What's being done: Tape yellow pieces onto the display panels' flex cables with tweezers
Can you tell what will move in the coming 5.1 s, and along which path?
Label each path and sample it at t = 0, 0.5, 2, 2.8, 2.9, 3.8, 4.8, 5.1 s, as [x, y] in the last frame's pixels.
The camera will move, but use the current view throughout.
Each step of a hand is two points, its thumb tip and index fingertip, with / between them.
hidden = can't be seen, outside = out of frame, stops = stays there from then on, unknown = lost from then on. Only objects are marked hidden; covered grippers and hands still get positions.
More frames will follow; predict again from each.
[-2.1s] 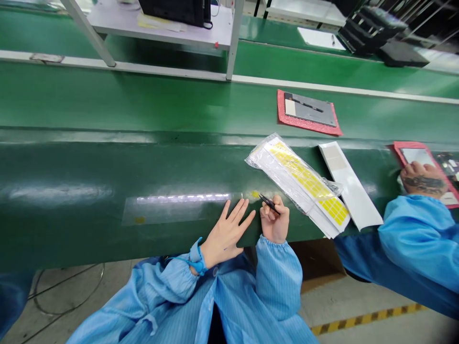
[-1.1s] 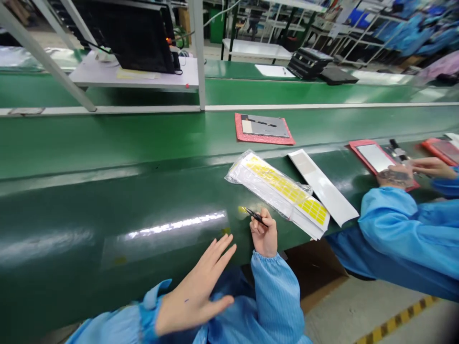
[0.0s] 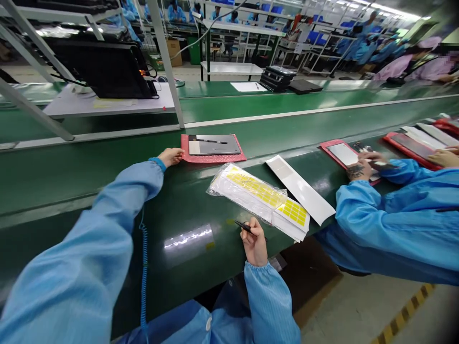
black tweezers: [245, 227] [244, 226] [202, 253] [201, 255] [201, 255] [200, 255] [226, 238] [227, 239]
display panel on pink bubble wrap: [213, 147] hidden [178, 215] [180, 213] [180, 213] [182, 212] [184, 214] [183, 216]
small yellow tape piece: [231, 222] [228, 222] [172, 246] [172, 246] [172, 246] [174, 245] [179, 248] [179, 248]
right hand: [249, 227]/[252, 229] [247, 227]/[251, 229] [196, 250]/[196, 252] [194, 252]/[193, 254] [194, 253]/[193, 254] [194, 253]/[192, 255] [224, 236]/[225, 238] [224, 236]/[225, 238]

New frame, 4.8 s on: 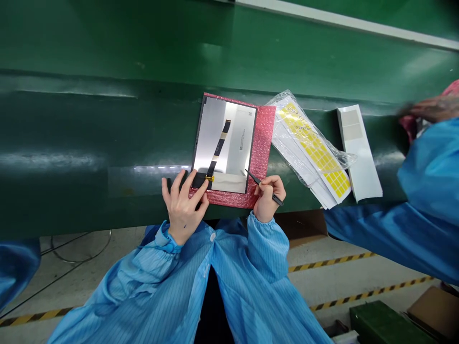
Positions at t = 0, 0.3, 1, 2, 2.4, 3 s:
black tweezers: [264, 187] [265, 188] [265, 189] [266, 189] [243, 204] [234, 202]
left hand: [201, 194]/[210, 183] [197, 187]/[203, 178] [207, 175]/[197, 164] [208, 179]/[198, 163] [211, 187]/[199, 162] [213, 188]/[199, 161]
right hand: [262, 184]/[262, 186] [262, 184]/[263, 187] [263, 185]/[263, 187] [264, 186]/[265, 188] [240, 199]/[237, 202] [227, 199]/[224, 202]

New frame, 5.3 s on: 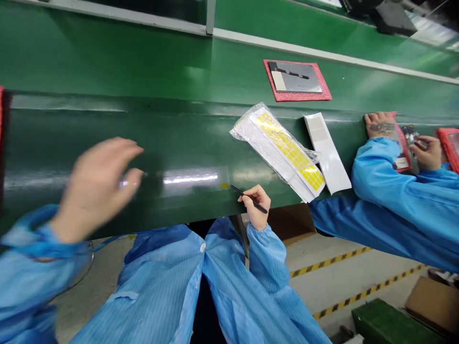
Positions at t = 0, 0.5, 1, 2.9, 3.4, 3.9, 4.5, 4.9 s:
black tweezers: [249, 200] [246, 199] [248, 199] [272, 193] [247, 191] [206, 178] stops
display panel on pink bubble wrap: [297, 79] [297, 79] [297, 79] hidden [188, 137] [188, 135] stops
small yellow tape piece: [224, 185] [224, 185] [224, 185] [252, 172] [220, 176] [181, 169] stops
left hand: [148, 176]/[151, 150] [228, 209]/[232, 188] [229, 212]/[234, 191] unknown
right hand: [243, 196]/[245, 197] [241, 195]/[241, 198] [242, 195]/[242, 197] [270, 188]/[271, 189] [242, 186]/[247, 187] [200, 174]/[199, 177] stops

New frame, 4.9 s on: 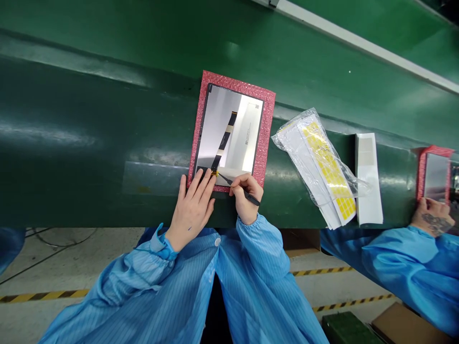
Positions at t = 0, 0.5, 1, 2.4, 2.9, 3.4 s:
black tweezers: [240, 189] [240, 190] [277, 194] [280, 196] stops
display panel on pink bubble wrap: [231, 136] [232, 135] [233, 136] [232, 143] [92, 105] outside
small yellow tape piece: [214, 173] [217, 173] [216, 174] [212, 172] [50, 151] hidden
left hand: [212, 198]/[218, 176] [215, 197]/[222, 174] [213, 199]/[231, 180] [196, 130]/[196, 136] [26, 76]/[44, 84] outside
right hand: [234, 185]/[232, 187] [235, 185]/[232, 187] [274, 189]/[274, 190] [278, 193]/[278, 191] stops

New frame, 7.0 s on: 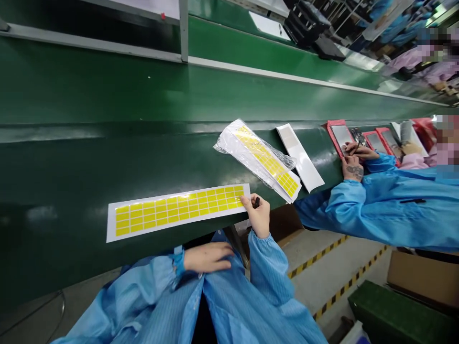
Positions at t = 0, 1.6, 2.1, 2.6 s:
black tweezers: [256, 203] [303, 256] [325, 257] [279, 215]
clear strip of yellow tape pieces: [179, 209] hidden hidden [188, 196]
white backing sheet: [179, 212] [279, 241] [255, 226] hidden
right hand: [241, 196]/[247, 206] [296, 247]/[294, 252] [333, 243]/[319, 234] [291, 201]/[263, 207]

